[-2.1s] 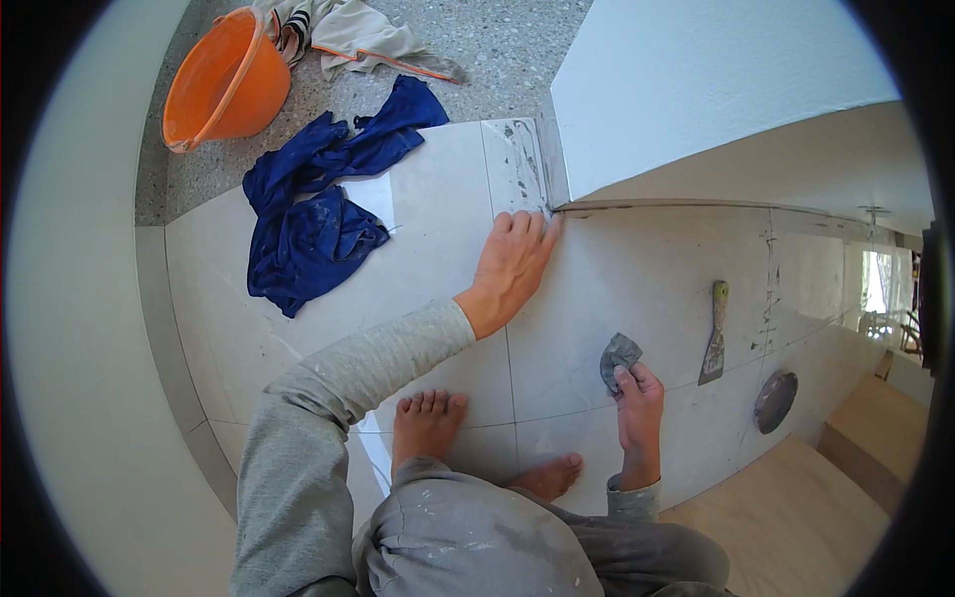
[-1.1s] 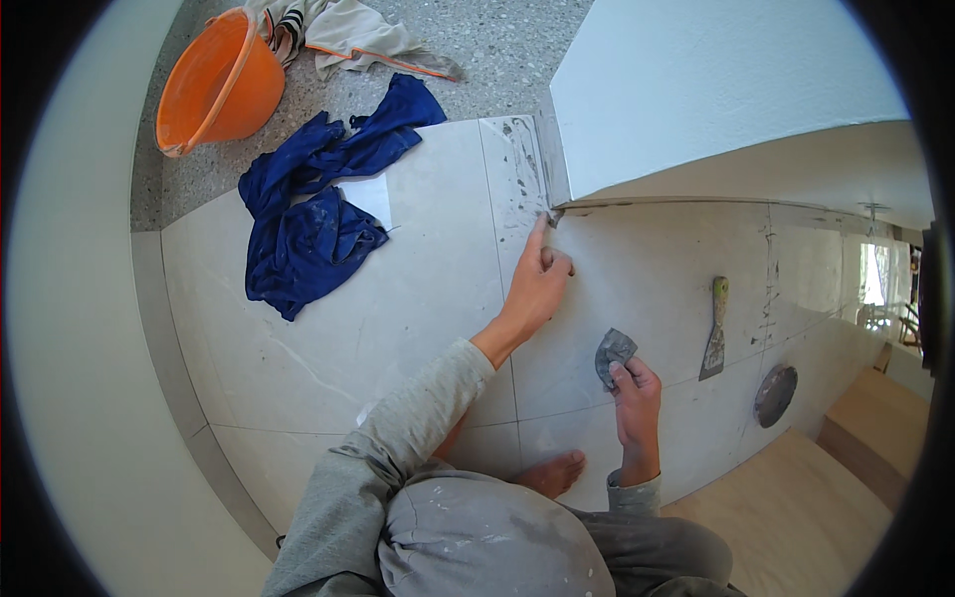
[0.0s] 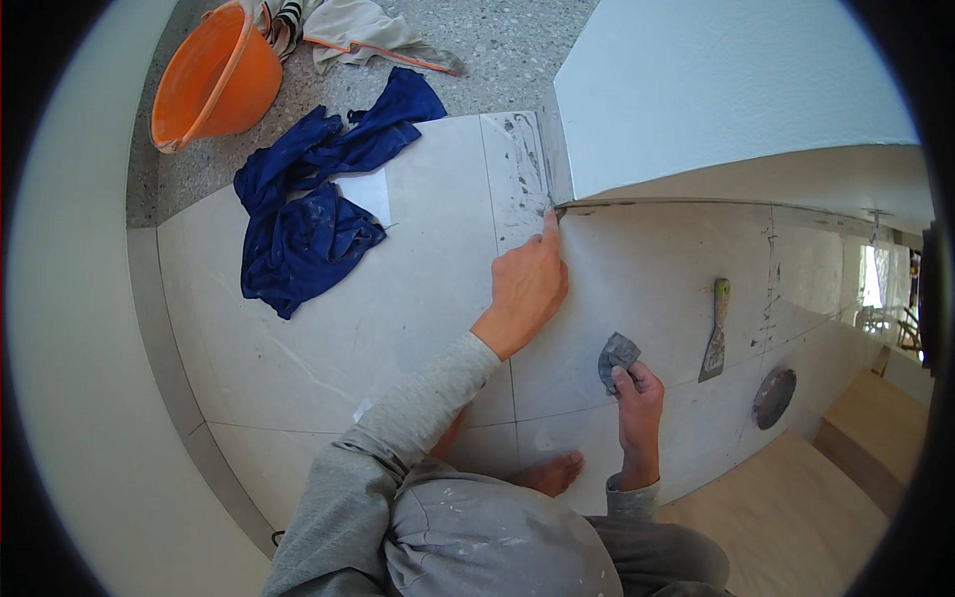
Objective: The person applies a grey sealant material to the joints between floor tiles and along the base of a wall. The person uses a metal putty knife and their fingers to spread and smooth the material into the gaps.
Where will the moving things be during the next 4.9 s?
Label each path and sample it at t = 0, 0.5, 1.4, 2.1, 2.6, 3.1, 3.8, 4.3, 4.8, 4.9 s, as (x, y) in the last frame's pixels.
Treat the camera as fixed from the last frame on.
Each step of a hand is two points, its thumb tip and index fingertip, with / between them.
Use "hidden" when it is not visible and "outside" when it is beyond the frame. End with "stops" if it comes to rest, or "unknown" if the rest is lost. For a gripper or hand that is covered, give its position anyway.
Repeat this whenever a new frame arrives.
left hand: (551, 264)/(544, 214) (551, 275)/(552, 225) (507, 238)/(520, 189) (554, 243)/(535, 191) (532, 193)/(523, 150) (535, 252)/(547, 208) (537, 292)/(560, 251) (537, 256)/(548, 212) (521, 234)/(546, 209) (507, 229)/(529, 201)

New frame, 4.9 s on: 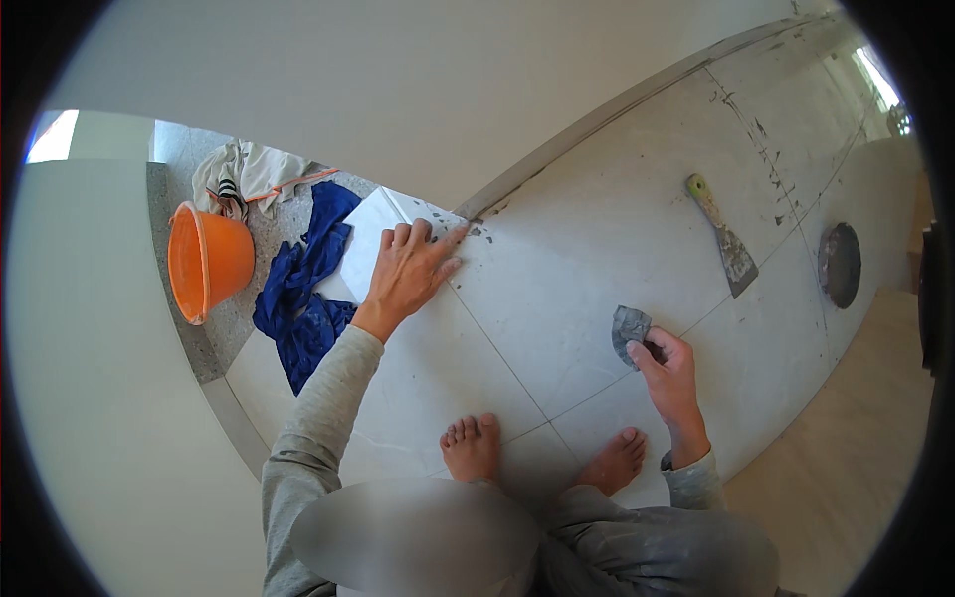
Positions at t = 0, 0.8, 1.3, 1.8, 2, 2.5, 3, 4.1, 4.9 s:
small grey rubber spreader: (631, 331) (632, 335) (634, 335) (627, 330) (626, 331) (645, 332) (624, 327) (439, 283) (495, 326)
left hand: (450, 260)/(455, 227) (479, 261)/(477, 223) (487, 263)/(503, 219) (504, 229)/(531, 177) (473, 255)/(495, 200) (412, 298)/(409, 253) (439, 290)/(431, 251) (346, 335)/(322, 312) (360, 337)/(334, 315)
right hand: (630, 345)/(629, 347) (633, 348)/(635, 353) (635, 348)/(635, 350) (627, 341)/(625, 341) (629, 343)/(628, 344) (645, 344)/(644, 348) (624, 336)/(626, 337) (451, 277)/(444, 267) (486, 266)/(484, 263)

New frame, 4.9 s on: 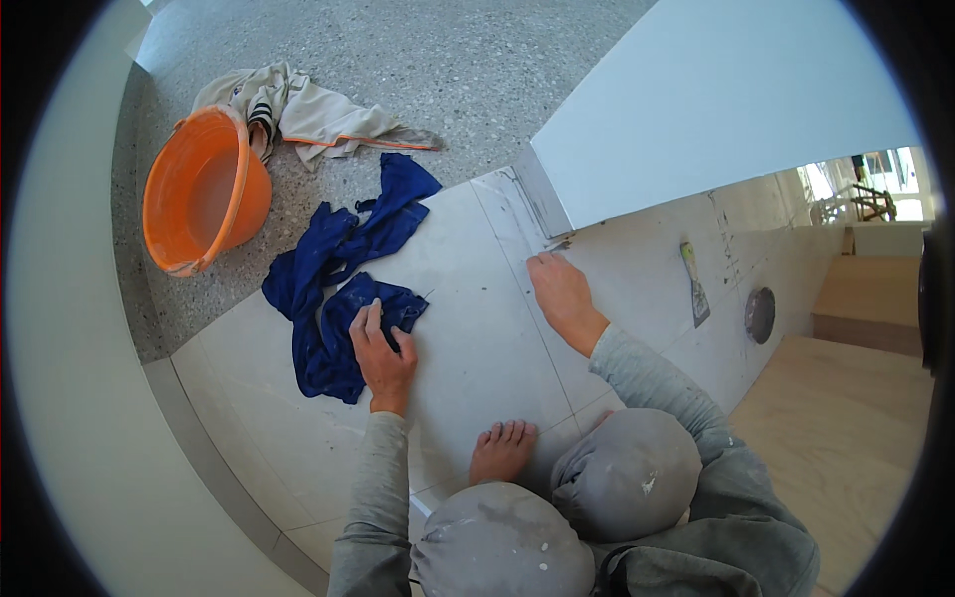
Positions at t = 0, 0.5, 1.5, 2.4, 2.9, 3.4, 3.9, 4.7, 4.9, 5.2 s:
small grey rubber spreader: (560, 327) (601, 355) (713, 346) (715, 348) (717, 346) (716, 344) (719, 346) (707, 296) (678, 332) (731, 283)
metal putty knife with green handle: (695, 284) (695, 284) (701, 280) (691, 323) (605, 385) (490, 449) (518, 359) (596, 278) stops
left hand: (393, 331)/(375, 303) (595, 389)/(605, 351) (680, 280)/(696, 266) (668, 345)/(681, 310) (582, 412)/(594, 372) (468, 483)/(467, 437) (513, 385)/(517, 338) (592, 305)/(587, 273) stops
right hand: (541, 278)/(538, 275) (613, 362)/(600, 332) (713, 351)/(724, 347) (713, 351)/(727, 348) (716, 349)/(728, 346) (718, 351)/(729, 348) (722, 350)/(731, 344) (705, 310)/(714, 292) (677, 343)/(689, 317) (729, 294)/(739, 278)

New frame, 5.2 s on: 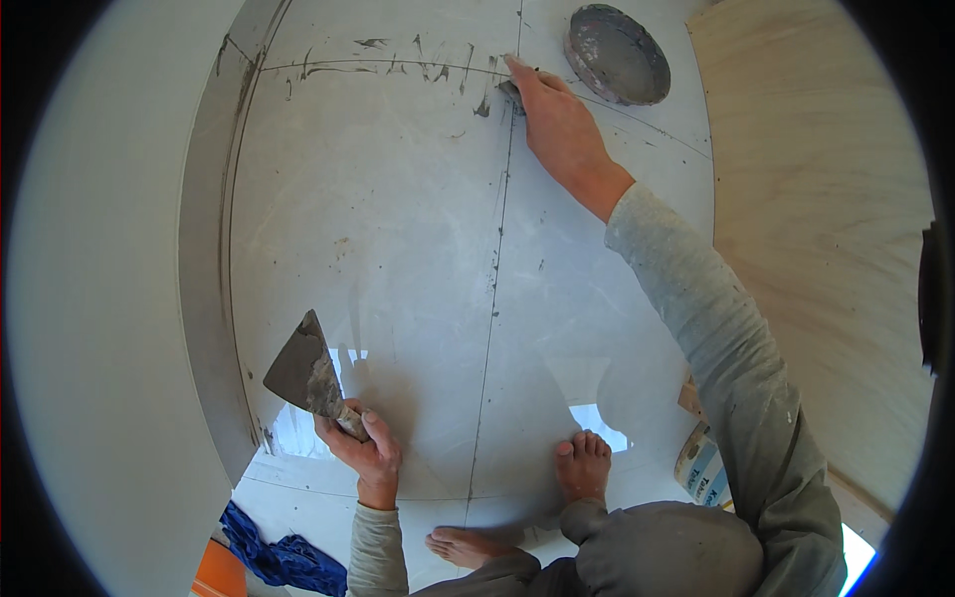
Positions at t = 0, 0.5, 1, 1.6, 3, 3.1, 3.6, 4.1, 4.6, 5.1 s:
small grey rubber spreader: (513, 94) (533, 91) (493, 113) (293, 71) (500, 55) (504, 96) (652, 74) (610, 176) (624, 244) (595, 252)
metal putty knife with green handle: (331, 400) (331, 405) (342, 367) (323, 290) (325, 272) (317, 275) (323, 271) stops
round bowl of grey grout: (618, 55) (618, 55) (618, 55) (618, 55) (618, 55) (618, 55) (610, 55) (603, 142) (605, 214) (618, 219)
left hand: (365, 411)/(321, 394) (370, 415)/(323, 398) (368, 393)/(318, 376) (345, 324)/(302, 297) (348, 312)/(302, 287) (346, 311)/(300, 286) (343, 314)/(303, 288) (501, 317)/(526, 283) (570, 289)/(548, 272) (580, 288)/(562, 272)
right hand: (532, 111)/(516, 72) (555, 113)/(531, 58) (516, 140)/(485, 89) (327, 50)/(275, 54) (523, 59)/(490, 23) (532, 116)/(506, 72) (641, 83)/(647, 67) (618, 182)/(610, 151) (628, 248)/(624, 210) (606, 250)/(600, 219)

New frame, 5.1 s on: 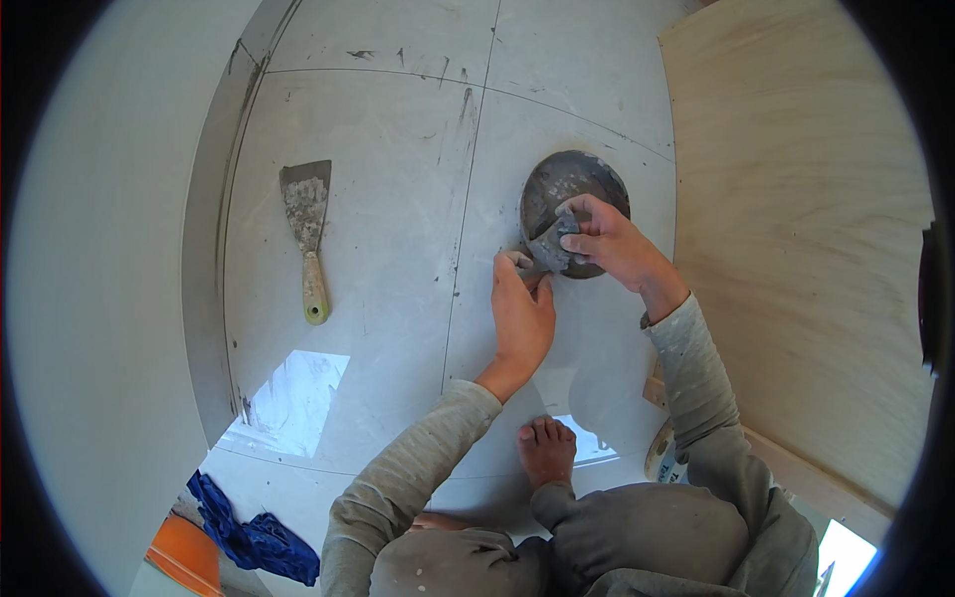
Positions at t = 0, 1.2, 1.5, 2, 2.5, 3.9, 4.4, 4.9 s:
small grey rubber spreader: (555, 243) (468, 265) (471, 220) (480, 154) (443, 386) (444, 447) (445, 485) (438, 482)
left hand: (542, 276)/(525, 261) (325, 392)/(308, 376) (326, 392)/(309, 376) (328, 391)/(310, 370) (322, 351)/(301, 327) (305, 404)/(280, 388) (303, 401)/(282, 386) (298, 399)/(296, 386)
right hand: (565, 241)/(562, 214) (483, 276)/(468, 256) (487, 238)/(467, 209) (491, 167)/(474, 139) (468, 387)/(438, 370) (466, 465)/(442, 456) (468, 495)/(445, 496) (459, 483)/(437, 478)

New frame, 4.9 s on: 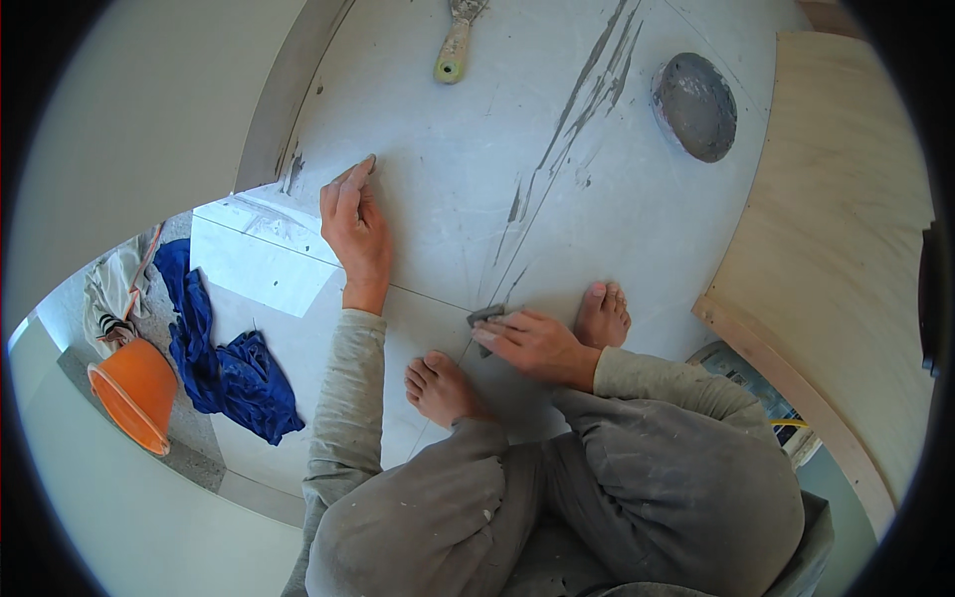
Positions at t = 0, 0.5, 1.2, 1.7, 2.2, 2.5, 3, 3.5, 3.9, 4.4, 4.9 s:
small grey rubber spreader: (486, 324) (515, 340) (563, 90) (651, 2) (550, 195) (618, 64) (585, 104) (648, 2) (639, 34) (505, 266) (496, 314)
right hand: (509, 332)/(489, 317) (531, 353)/(507, 348) (577, 104)/(575, 91) (659, 12)/outside (563, 208)/(553, 187) (629, 79)/(628, 64) (592, 126)/(592, 96) (652, 16)/(656, 1) (646, 43)/(647, 16) (530, 274)/(514, 241) (521, 329)/(496, 311)

